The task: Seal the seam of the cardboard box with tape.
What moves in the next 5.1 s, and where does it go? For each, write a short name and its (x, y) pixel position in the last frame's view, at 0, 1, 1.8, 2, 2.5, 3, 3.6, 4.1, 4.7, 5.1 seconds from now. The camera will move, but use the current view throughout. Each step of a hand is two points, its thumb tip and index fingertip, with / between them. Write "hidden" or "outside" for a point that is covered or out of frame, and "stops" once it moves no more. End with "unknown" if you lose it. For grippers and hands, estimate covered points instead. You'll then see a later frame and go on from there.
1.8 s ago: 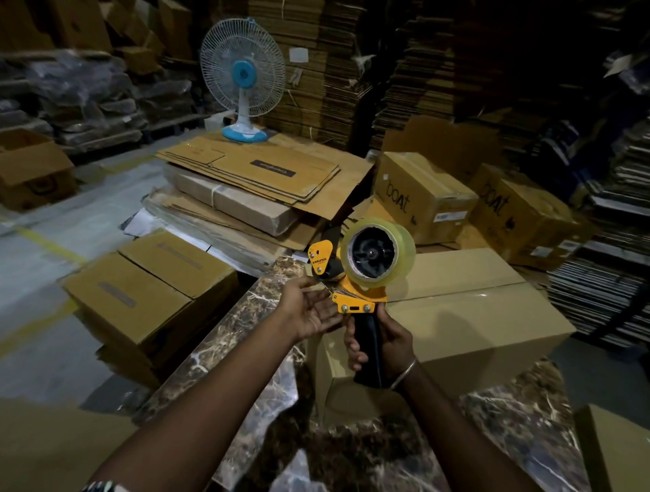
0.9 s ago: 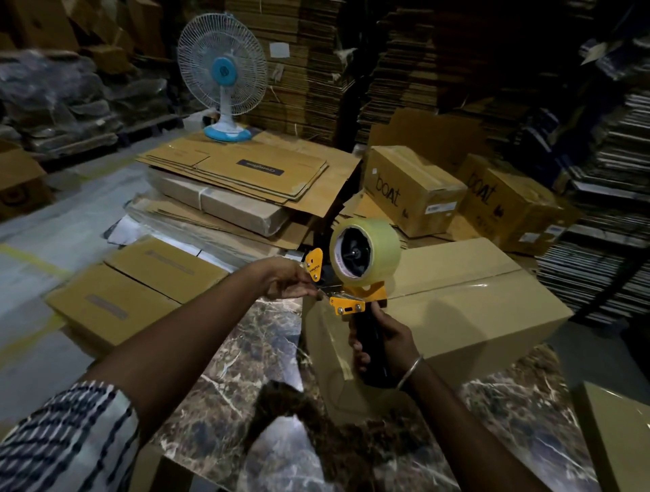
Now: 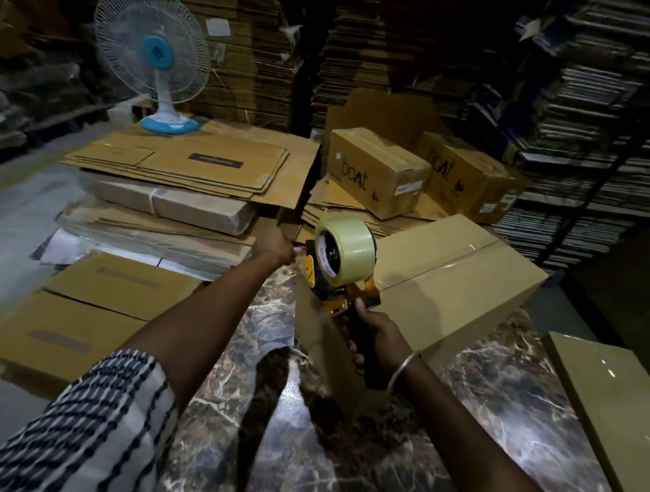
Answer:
orange and black tape dispenser with clear tape roll: (343, 276) (340, 275) (333, 288) (346, 311) (354, 320) (354, 286) (348, 275) (359, 307) (367, 311) (372, 293)
long plain cardboard box: (427, 294) (427, 294) (427, 294) (427, 294) (429, 299) (426, 289) (426, 283) (428, 283) (429, 283) (430, 273)
left hand: (303, 251)/(291, 259) (298, 261)/(299, 267) (297, 264)/(298, 273) (309, 256)/(305, 271) (297, 260)/(306, 268) (309, 242)/(313, 239) (324, 266)/(330, 245) (328, 269)/(330, 249) (335, 301)/(345, 275) (340, 283)/(351, 268)
right hand: (354, 300)/(352, 338) (351, 295)/(341, 332) (347, 307)/(344, 339) (365, 334)/(365, 373) (369, 348)/(369, 392) (362, 305)/(352, 333) (361, 293)/(340, 315) (375, 330)/(374, 365) (379, 338)/(379, 371) (380, 311)/(379, 341)

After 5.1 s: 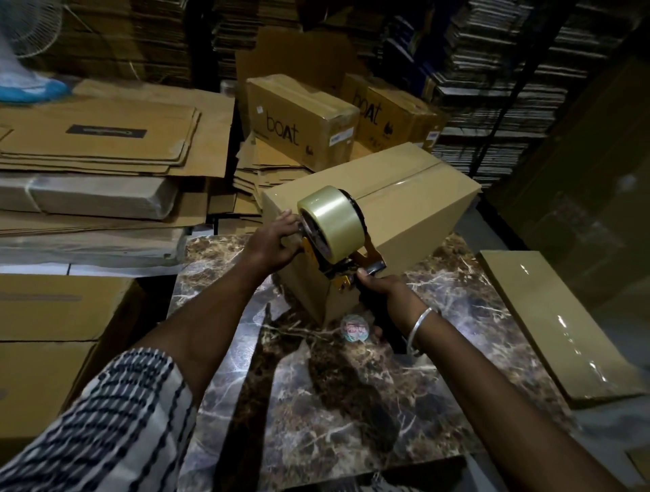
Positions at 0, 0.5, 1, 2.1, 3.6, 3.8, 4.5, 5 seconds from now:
orange and black tape dispenser with clear tape roll: (337, 252) (365, 273) (384, 293) (402, 320) (415, 315) (420, 309) (436, 289) (439, 253)
long plain cardboard box: (378, 220) (377, 211) (377, 214) (383, 217) (390, 214) (389, 214) (388, 211) (375, 231)
left hand: (297, 248)/(305, 230) (310, 242)/(315, 219) (334, 266)/(339, 242) (357, 274)/(371, 254) (357, 274)/(357, 269) (362, 271)/(365, 266) (365, 268)/(391, 221) (346, 283)/(374, 239)
right hand: (350, 269)/(354, 299) (381, 294)/(378, 325) (399, 324)/(392, 346) (422, 356)/(405, 364) (423, 340)/(418, 371) (431, 337)/(424, 366) (444, 316)/(430, 339) (456, 280)/(422, 285)

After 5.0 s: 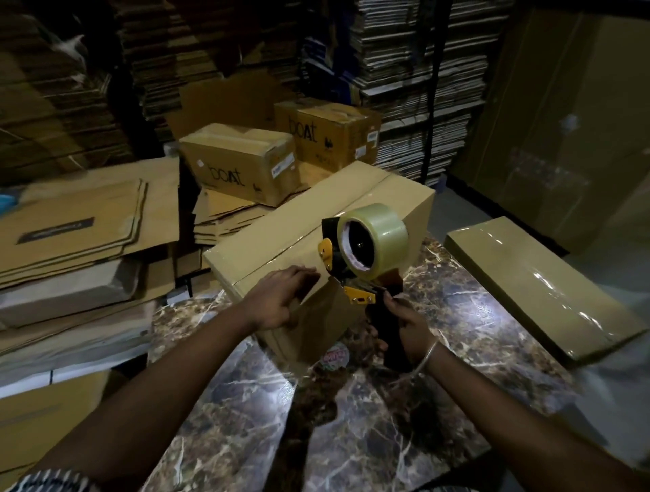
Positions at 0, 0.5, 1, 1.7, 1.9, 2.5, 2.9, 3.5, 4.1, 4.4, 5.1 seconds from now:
orange and black tape dispenser with clear tape roll: (365, 271) (302, 247) (292, 247) (288, 249) (280, 251) (359, 224) (409, 202) (459, 178) (465, 178) (466, 180) (469, 167)
long plain cardboard box: (315, 259) (314, 308) (313, 314) (309, 312) (315, 306) (318, 293) stops
left hand: (296, 321)/(314, 268) (229, 384)/(260, 337) (160, 363)/(155, 341) (161, 368)/(182, 362) (149, 349)/(153, 343) (307, 237)/(333, 245) (371, 241)/(382, 240) (417, 245)/(418, 240) (423, 246)/(422, 249) (434, 243)/(423, 253) (394, 195)/(421, 217)
right hand: (378, 298)/(364, 304) (316, 268)/(310, 304) (308, 264)/(291, 304) (306, 262)/(293, 303) (302, 268)/(293, 307) (381, 235)/(379, 272) (429, 216)/(427, 251) (475, 193)/(462, 225) (478, 193)/(464, 226) (481, 194)/(464, 226) (482, 183)/(459, 218)

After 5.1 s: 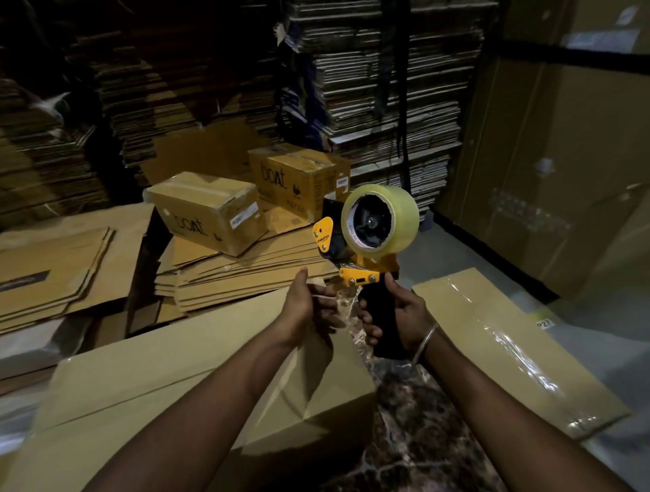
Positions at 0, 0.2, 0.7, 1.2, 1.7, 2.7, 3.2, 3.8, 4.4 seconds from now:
orange and black tape dispenser with clear tape roll: (368, 252) (361, 253) (355, 283) (367, 301) (362, 296) (353, 290) (339, 285) (356, 317) (340, 297)
long plain cardboard box: (203, 391) (203, 391) (203, 391) (203, 391) (203, 391) (203, 391) (203, 391) (203, 391) (202, 370)
left hand: (307, 272)/(335, 297) (306, 262)/(346, 290) (312, 291)/(320, 298) (322, 270)/(320, 277) (323, 264)/(315, 273) (317, 263)/(307, 277) (309, 264)/(298, 283) (308, 283)/(320, 279) (309, 281)/(309, 274)
right hand: (380, 272)/(361, 308) (372, 275)/(354, 310) (368, 302)/(354, 340) (380, 323)/(365, 361) (371, 315)/(356, 354) (365, 304)/(351, 344) (350, 297)/(343, 338) (372, 336)/(364, 381) (359, 311)/(356, 354)

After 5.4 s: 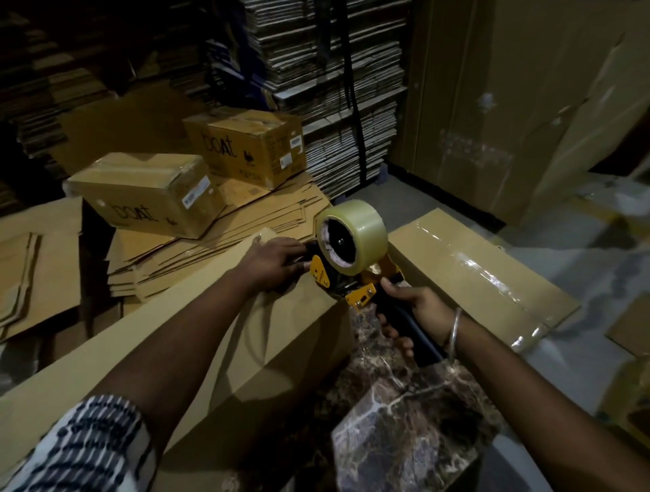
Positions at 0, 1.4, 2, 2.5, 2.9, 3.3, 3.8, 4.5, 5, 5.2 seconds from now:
orange and black tape dispenser with clear tape roll: (352, 268) (406, 315) (398, 329) (401, 327) (426, 323) (403, 312) (393, 322) (408, 308) stops
long plain cardboard box: (178, 365) (196, 368) (198, 366) (200, 359) (202, 353) (204, 355) (201, 355) (197, 361) (193, 367) (192, 367)
left hand: (309, 261)/(313, 249) (350, 283)/(357, 278) (348, 287)/(356, 290) (352, 288)/(357, 295) (359, 289)/(353, 290) (356, 289)/(349, 291) (352, 276)/(343, 293) (346, 272)/(340, 292) (344, 271)/(338, 283) (343, 266)/(339, 284)
right hand: (376, 282)/(384, 325) (437, 346)/(432, 379) (431, 360)/(433, 391) (430, 359)/(422, 380) (432, 349)/(436, 372) (412, 341)/(420, 340) (405, 359)/(422, 350) (355, 282)/(353, 277) (351, 288)/(345, 278) (359, 293)/(351, 279)

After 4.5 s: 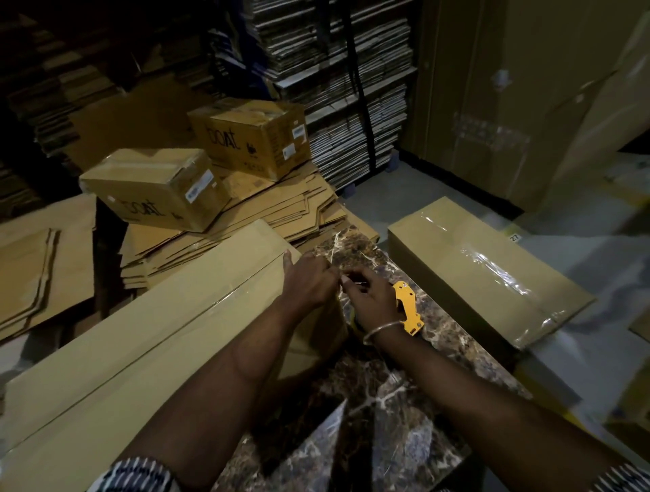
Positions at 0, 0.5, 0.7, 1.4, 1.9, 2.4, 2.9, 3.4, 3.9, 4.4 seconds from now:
long plain cardboard box: (178, 357) (176, 362) (174, 363) (174, 361) (170, 365) (166, 369) (166, 369) (173, 396) (173, 404) (174, 405)
left hand: (335, 267)/(329, 288) (333, 267)/(328, 279) (331, 261)/(327, 280) (315, 254)/(311, 251) (281, 257)/(279, 243) (284, 266)/(279, 248) (212, 267)/(192, 253) (221, 277)/(207, 281) (226, 288)/(214, 281) (226, 289)/(213, 281)
right hand: (343, 277)/(341, 272) (340, 284)/(333, 273) (347, 289)/(339, 275) (342, 286)/(334, 290) (310, 276)/(305, 292) (291, 252)/(299, 263) (289, 260)/(303, 286) (300, 260)/(300, 261) (300, 262)/(299, 263) (290, 237)/(288, 237)

